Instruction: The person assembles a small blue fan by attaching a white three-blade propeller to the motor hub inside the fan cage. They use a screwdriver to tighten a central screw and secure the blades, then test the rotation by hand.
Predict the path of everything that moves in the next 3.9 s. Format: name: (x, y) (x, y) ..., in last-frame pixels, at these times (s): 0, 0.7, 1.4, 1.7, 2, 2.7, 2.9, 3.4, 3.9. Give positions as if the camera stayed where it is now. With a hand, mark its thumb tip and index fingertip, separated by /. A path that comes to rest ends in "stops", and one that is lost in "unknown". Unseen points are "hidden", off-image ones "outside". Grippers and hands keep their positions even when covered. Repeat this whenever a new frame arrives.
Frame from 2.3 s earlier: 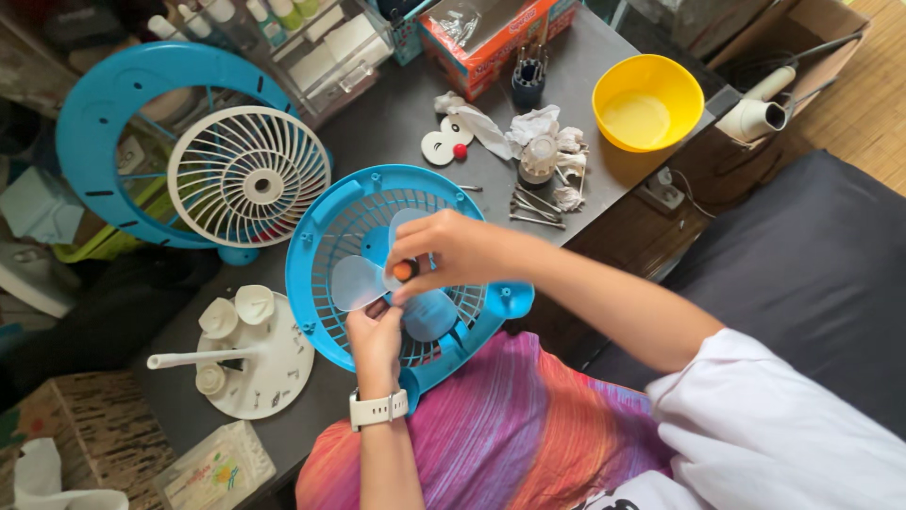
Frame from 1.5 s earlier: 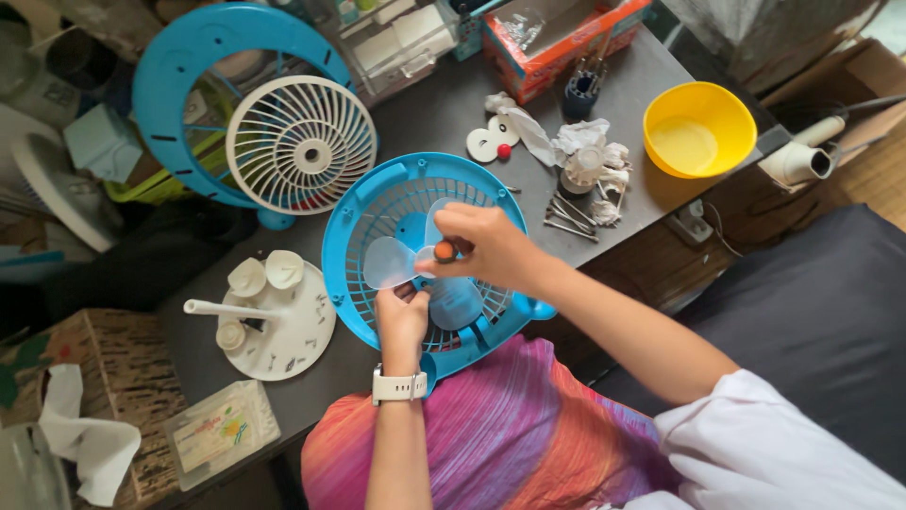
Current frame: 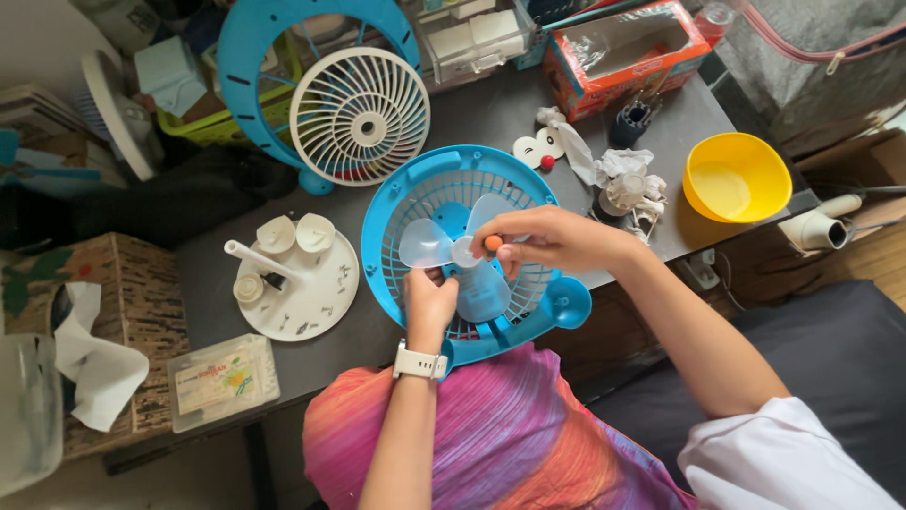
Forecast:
black screwdriver with orange cap: (490, 245) (486, 239) (500, 228) (500, 240) (516, 240) (494, 229) (504, 244) (494, 240) (500, 238)
blue fan cage with three-blade propeller: (464, 254) (465, 252) (473, 248) (477, 243) (477, 242) stops
right hand: (498, 256)/(476, 248) (491, 253)/(473, 237) (479, 241)/(481, 224) (496, 260)/(479, 244) (485, 238)/(510, 239) (488, 239)/(479, 233) (479, 243)/(481, 234) (501, 260)/(478, 252) (473, 242)/(503, 240)

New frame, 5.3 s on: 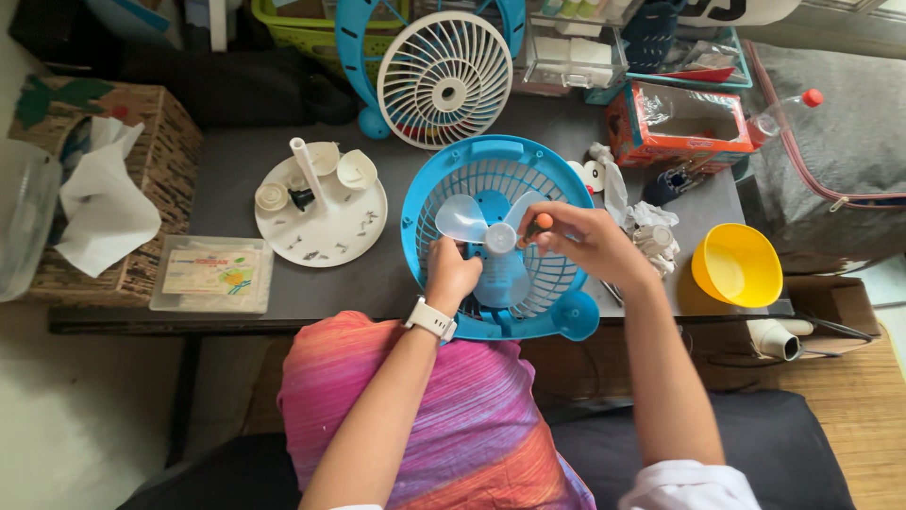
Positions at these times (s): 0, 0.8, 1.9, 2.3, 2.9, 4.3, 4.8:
black screwdriver with orange cap: (541, 224) (641, 228) (492, 228) (497, 231) (492, 236) (476, 235) (478, 229)
right hand: (537, 243)/(526, 224) (658, 226)/(656, 213) (495, 247)/(475, 211) (485, 244)/(476, 219) (484, 243)/(483, 218) (483, 249)/(475, 217) (479, 245)/(467, 215)

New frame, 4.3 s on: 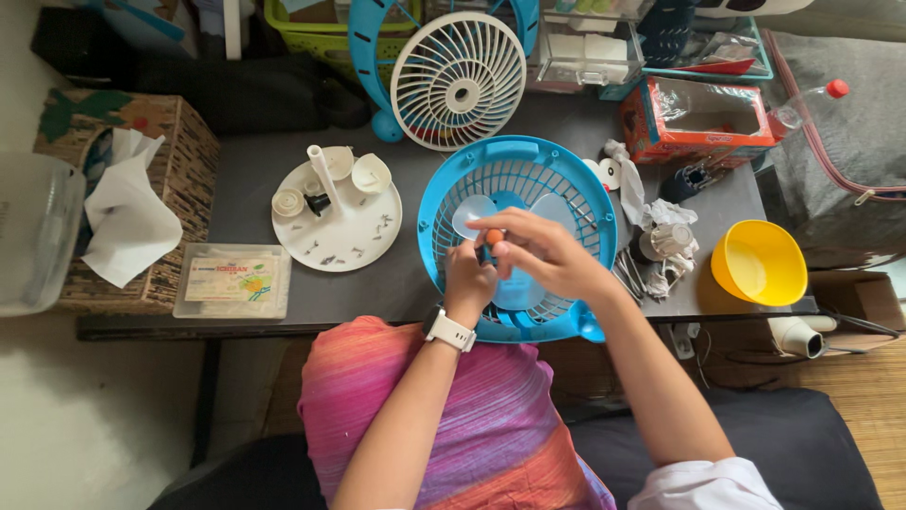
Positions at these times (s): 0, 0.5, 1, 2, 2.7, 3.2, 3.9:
black screwdriver with orange cap: (490, 242) (492, 236) (497, 245) (517, 232) (518, 234) (493, 247) (510, 233)
right hand: (497, 256)/(488, 224) (493, 252)/(481, 223) (488, 264)/(479, 229) (489, 234)/(517, 227) (492, 234)/(508, 221) (491, 259)/(497, 237) (496, 241)/(486, 223)

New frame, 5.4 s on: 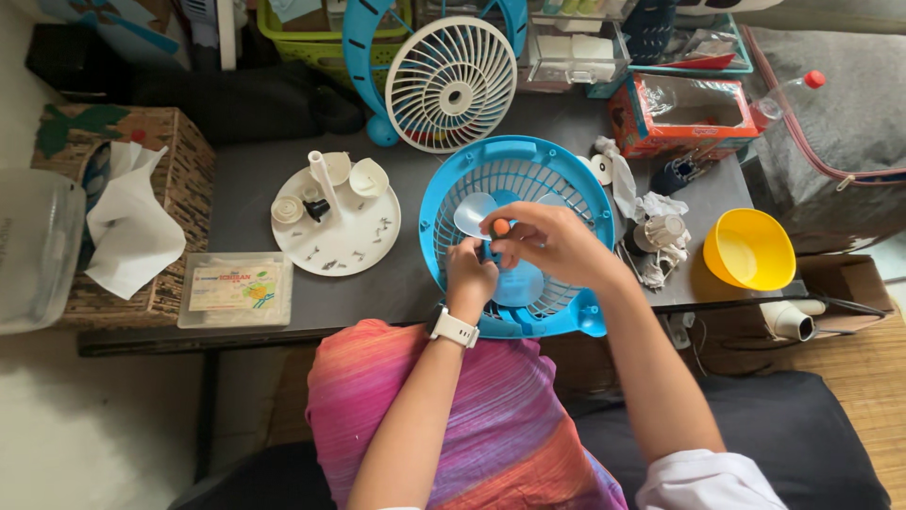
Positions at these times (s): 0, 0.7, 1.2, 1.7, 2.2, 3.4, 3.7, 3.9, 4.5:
black screwdriver with orange cap: (500, 229) (490, 237) (517, 235) (498, 247) (502, 237) (527, 235) (635, 207) (586, 222) (557, 232)
right hand: (500, 251)/(490, 225) (485, 257)/(474, 229) (488, 226)/(521, 235) (493, 268)/(483, 243) (479, 238)/(512, 238) (521, 232)/(528, 224) (630, 216)/(630, 195) (572, 237)/(576, 212) (561, 247)/(542, 227)

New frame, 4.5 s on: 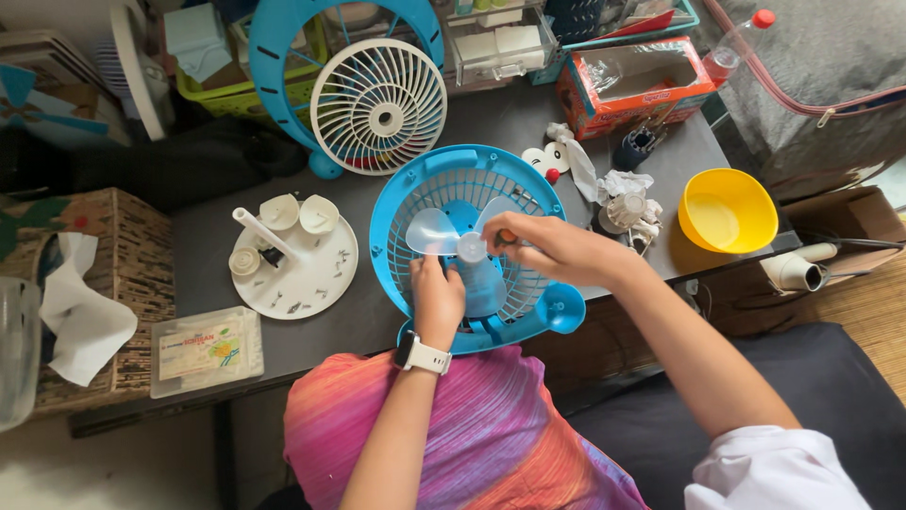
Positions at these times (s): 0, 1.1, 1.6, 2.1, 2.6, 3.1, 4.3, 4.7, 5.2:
left hand: (453, 267)/(442, 245) (503, 258)/(493, 240) (504, 260)/(498, 241) (503, 261)/(496, 242) (498, 258)/(495, 242) (496, 256)/(497, 240) (492, 258)/(496, 243) (495, 261)/(496, 237) (494, 253)/(494, 239)
right hand: (510, 253)/(487, 236) (522, 259)/(492, 237) (521, 261)/(490, 236) (519, 260)/(486, 236) (517, 258)/(487, 234) (512, 255)/(493, 232) (507, 254)/(496, 229) (499, 256)/(508, 237) (508, 254)/(503, 227)

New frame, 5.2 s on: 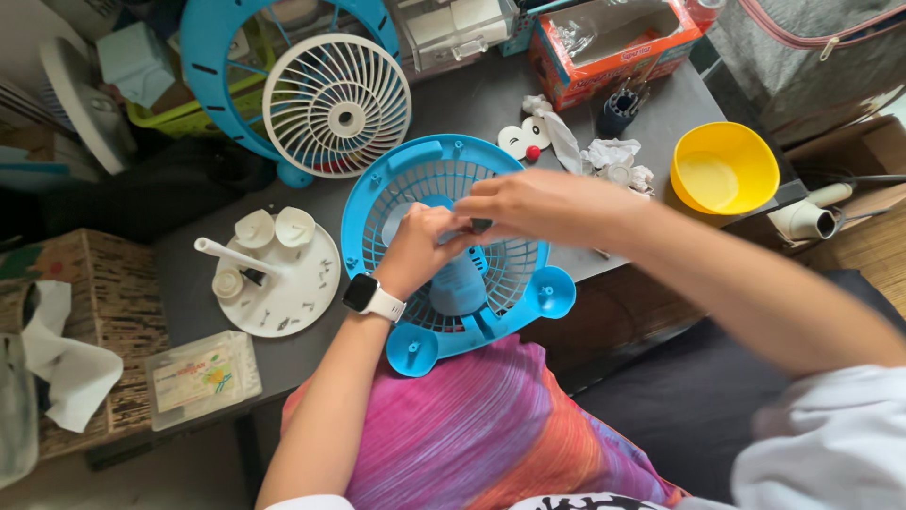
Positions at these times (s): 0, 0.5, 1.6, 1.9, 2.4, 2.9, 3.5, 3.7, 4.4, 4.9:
black screwdriver with orange cap: (480, 224) (482, 218) (433, 238) (434, 252) (431, 249) (430, 249) (436, 247) (435, 247) (431, 248) (726, 178)
left hand: (474, 242)/(473, 228) (464, 249)/(466, 227) (443, 259)/(435, 239) (442, 262)/(431, 242) (435, 265)/(436, 243) (435, 265)/(436, 243) (435, 266)/(438, 243) (437, 268)/(433, 240) (444, 262)/(439, 218) (446, 253)/(429, 209)
right hand: (483, 247)/(475, 218) (473, 236)/(482, 218) (438, 264)/(419, 239) (463, 261)/(423, 253) (455, 269)/(422, 253) (450, 269)/(423, 250) (449, 270)/(428, 249) (436, 271)/(434, 245) (416, 258)/(430, 242) (755, 142)/(707, 174)

